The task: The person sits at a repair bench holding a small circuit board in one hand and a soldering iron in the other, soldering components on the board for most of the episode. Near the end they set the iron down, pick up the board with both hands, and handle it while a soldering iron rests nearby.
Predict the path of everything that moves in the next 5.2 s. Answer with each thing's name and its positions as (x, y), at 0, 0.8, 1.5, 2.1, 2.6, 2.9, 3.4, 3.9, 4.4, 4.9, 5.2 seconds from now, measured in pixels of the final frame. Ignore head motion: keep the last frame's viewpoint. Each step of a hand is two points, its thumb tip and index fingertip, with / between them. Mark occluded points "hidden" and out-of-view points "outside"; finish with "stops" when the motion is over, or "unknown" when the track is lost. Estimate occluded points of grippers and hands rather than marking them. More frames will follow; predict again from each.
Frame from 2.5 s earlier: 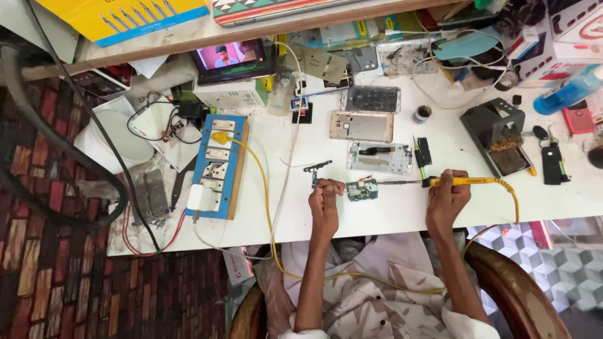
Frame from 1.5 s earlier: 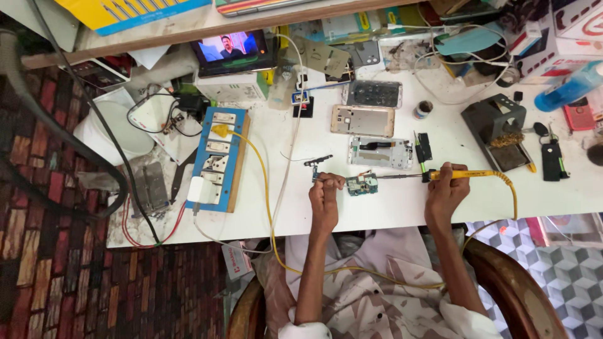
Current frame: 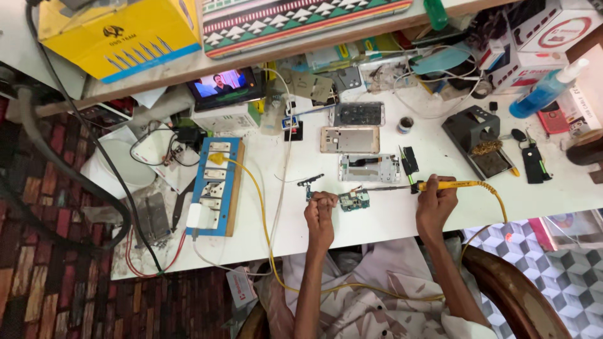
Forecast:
yellow soldering iron: (435, 186) (503, 276) (558, 276) (558, 269) (524, 275) (510, 278) (502, 287) (501, 286) (496, 279) (497, 281) (495, 274)
small green circuit board: (354, 200) (422, 282) (479, 284) (471, 274) (443, 282) (430, 285) (422, 295) (421, 294) (422, 292) (421, 291) (418, 284)
metal tweezers: (325, 199) (395, 282) (449, 282) (430, 281) (414, 280) (400, 283) (391, 292) (390, 291) (396, 287) (393, 287) (390, 279)
left hand: (323, 199)/(329, 205) (393, 280)/(397, 286) (449, 281)/(452, 286) (438, 272)/(440, 279) (412, 280)/(416, 285) (400, 283)/(403, 287) (393, 293)/(398, 294) (395, 292)/(395, 284) (399, 287)/(398, 271) (397, 284)/(388, 270) (393, 276)/(385, 261)
right hand: (434, 177)/(430, 184) (507, 264)/(506, 271) (560, 265)/(557, 271) (554, 260)/(551, 269) (522, 266)/(517, 272) (509, 269)/(506, 275) (501, 279)/(497, 284) (500, 276)/(496, 282) (495, 270)/(493, 277) (496, 271)/(494, 277) (495, 264)/(493, 270)

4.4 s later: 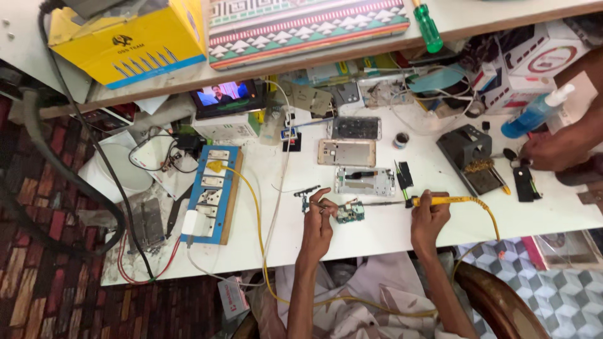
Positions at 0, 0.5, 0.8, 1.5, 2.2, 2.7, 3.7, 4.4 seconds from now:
yellow soldering iron: (429, 201) (429, 203) (427, 195) (433, 195) (449, 212) (451, 224) (457, 213) (478, 219)
small green circuit board: (350, 212) (350, 212) (348, 206) (354, 204) (369, 222) (369, 233) (369, 225) (382, 229)
metal tweezers: (324, 207) (322, 208) (321, 201) (327, 201) (340, 218) (338, 230) (337, 222) (345, 226)
left hand: (327, 207)/(327, 192) (326, 207)/(318, 192) (324, 199)/(316, 183) (332, 199)/(324, 187) (344, 215)/(337, 207) (336, 224)/(328, 216) (340, 217)/(332, 212) (350, 220)/(341, 217)
right hand: (427, 192)/(425, 200) (428, 192)/(427, 200) (427, 185)/(425, 192) (433, 184)/(432, 192) (449, 202)/(447, 210) (451, 210)/(449, 218) (459, 198)/(456, 206) (481, 200)/(478, 209)

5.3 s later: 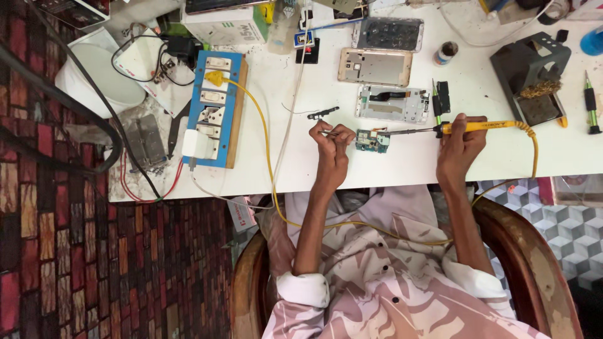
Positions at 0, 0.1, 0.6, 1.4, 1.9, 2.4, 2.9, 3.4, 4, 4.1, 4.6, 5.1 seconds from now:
yellow soldering iron: (460, 127) (458, 130) (495, 146) (522, 162) (528, 166) (546, 170) (543, 165) (541, 164) (552, 162) (559, 165) (560, 173) (575, 182)
small green circuit board: (372, 141) (372, 144) (388, 150) (410, 158) (423, 158) (435, 157) (427, 149) (419, 149) (418, 149) (417, 150) (421, 163) (429, 174)
metal tweezers: (334, 135) (336, 137) (348, 147) (369, 155) (380, 155) (387, 153) (378, 147) (371, 147) (368, 148) (367, 149) (371, 162) (377, 171)
left hand: (342, 134)/(333, 129) (341, 136)/(333, 132) (355, 145)/(347, 142) (373, 150)/(365, 153) (383, 153)/(376, 154) (392, 148)/(384, 150) (383, 143)/(374, 145) (376, 143)/(368, 145) (376, 141)/(364, 145) (375, 143)/(364, 147) (376, 156)/(366, 160) (383, 164)/(372, 169)
right hand: (463, 112)/(460, 122) (462, 114)/(459, 124) (508, 129)/(503, 137) (535, 142)/(530, 152) (529, 150)/(530, 158) (550, 153)/(551, 163) (547, 147)/(546, 160) (553, 145)/(548, 158) (578, 142)/(568, 154) (584, 143)/(576, 154) (575, 154)/(567, 166) (595, 164)/(587, 178)

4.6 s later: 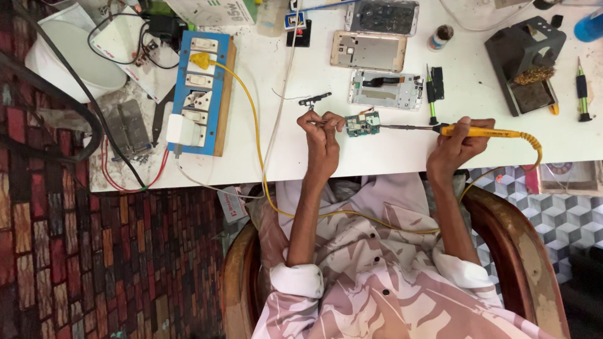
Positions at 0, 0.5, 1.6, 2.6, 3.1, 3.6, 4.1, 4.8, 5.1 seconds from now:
yellow soldering iron: (459, 131) (467, 136) (489, 140) (511, 139) (519, 143) (526, 146) (520, 149) (514, 154) (505, 155)
small green circuit board: (363, 124) (367, 131) (381, 134) (396, 136) (402, 138) (408, 141) (407, 146) (401, 147) (396, 148)
metal tweezers: (326, 124) (329, 130) (341, 133) (355, 135) (361, 136) (365, 138) (362, 143) (355, 148) (353, 149)
left hand: (330, 120)/(322, 122) (334, 125)/(325, 127) (347, 128)/(337, 130) (361, 129)/(352, 130) (370, 128)/(358, 131) (373, 133)/(361, 136) (366, 139)/(358, 141) (361, 142)/(350, 146) (357, 144)/(350, 147)
right hand: (467, 116)/(464, 126) (478, 122)/(475, 133) (504, 123)/(499, 134) (531, 119)/(526, 128) (538, 123)/(533, 131) (545, 128)/(543, 131) (539, 133)/(532, 142) (529, 140)/(522, 146) (522, 140)/(512, 149)

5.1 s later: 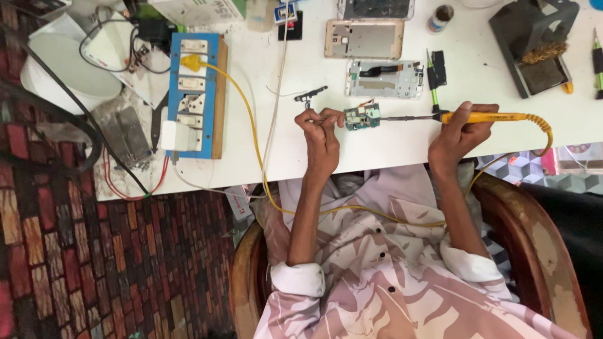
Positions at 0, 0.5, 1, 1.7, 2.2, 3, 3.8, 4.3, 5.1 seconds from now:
yellow soldering iron: (459, 117) (450, 116) (443, 103) (445, 100) (443, 102) (440, 103) (438, 109) (436, 113) (433, 112)
small green circuit board: (362, 117) (359, 116) (356, 103) (358, 101) (357, 103) (353, 104) stops
metal tweezers: (324, 121) (322, 120) (321, 108) (324, 104) (324, 107) (316, 105) stops
left hand: (328, 116)/(321, 119) (327, 116)/(319, 119) (326, 104)/(320, 107) (330, 101)/(322, 105) (329, 102)/(321, 106) (319, 102)/(313, 103) stops
right hand: (471, 102)/(465, 111) (456, 101)/(451, 111) (452, 90)/(447, 97) (453, 87)/(448, 96) (451, 89)/(448, 96) (447, 90)/(443, 97) (447, 94)/(443, 104) (445, 98)/(440, 111) (440, 97)/(437, 106)

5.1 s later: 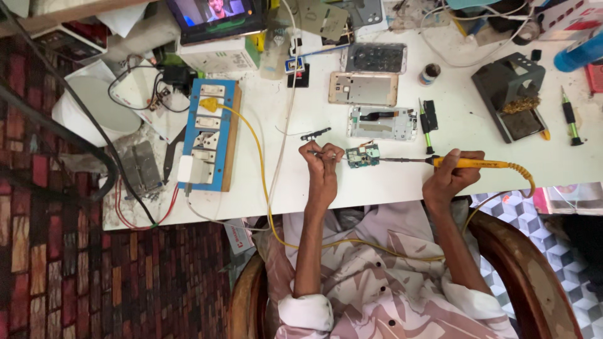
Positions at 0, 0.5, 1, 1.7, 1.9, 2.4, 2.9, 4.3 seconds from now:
yellow soldering iron: (450, 162) (452, 157) (451, 151) (440, 141) (448, 138) stops
small green circuit board: (363, 155) (364, 153) (363, 147) (359, 137) (362, 134) (360, 136) (360, 138) (360, 146)
metal tweezers: (326, 154) (329, 151) (326, 147) (327, 138) (328, 135) (326, 137) (325, 138) (325, 145)
left hand: (329, 148)/(323, 151) (332, 145)/(324, 148) (330, 142)/(323, 145) (330, 134)/(325, 137) (331, 133)/(325, 136) (331, 132)/(324, 136) (330, 134)/(324, 136) (328, 141)/(323, 142)
right hand: (457, 148)/(454, 157) (460, 142)/(456, 151) (456, 138)/(453, 148) (446, 128)/(441, 139) (455, 127)/(452, 134) (453, 128)/(450, 139) (451, 123)/(448, 129) (449, 125)/(446, 132)

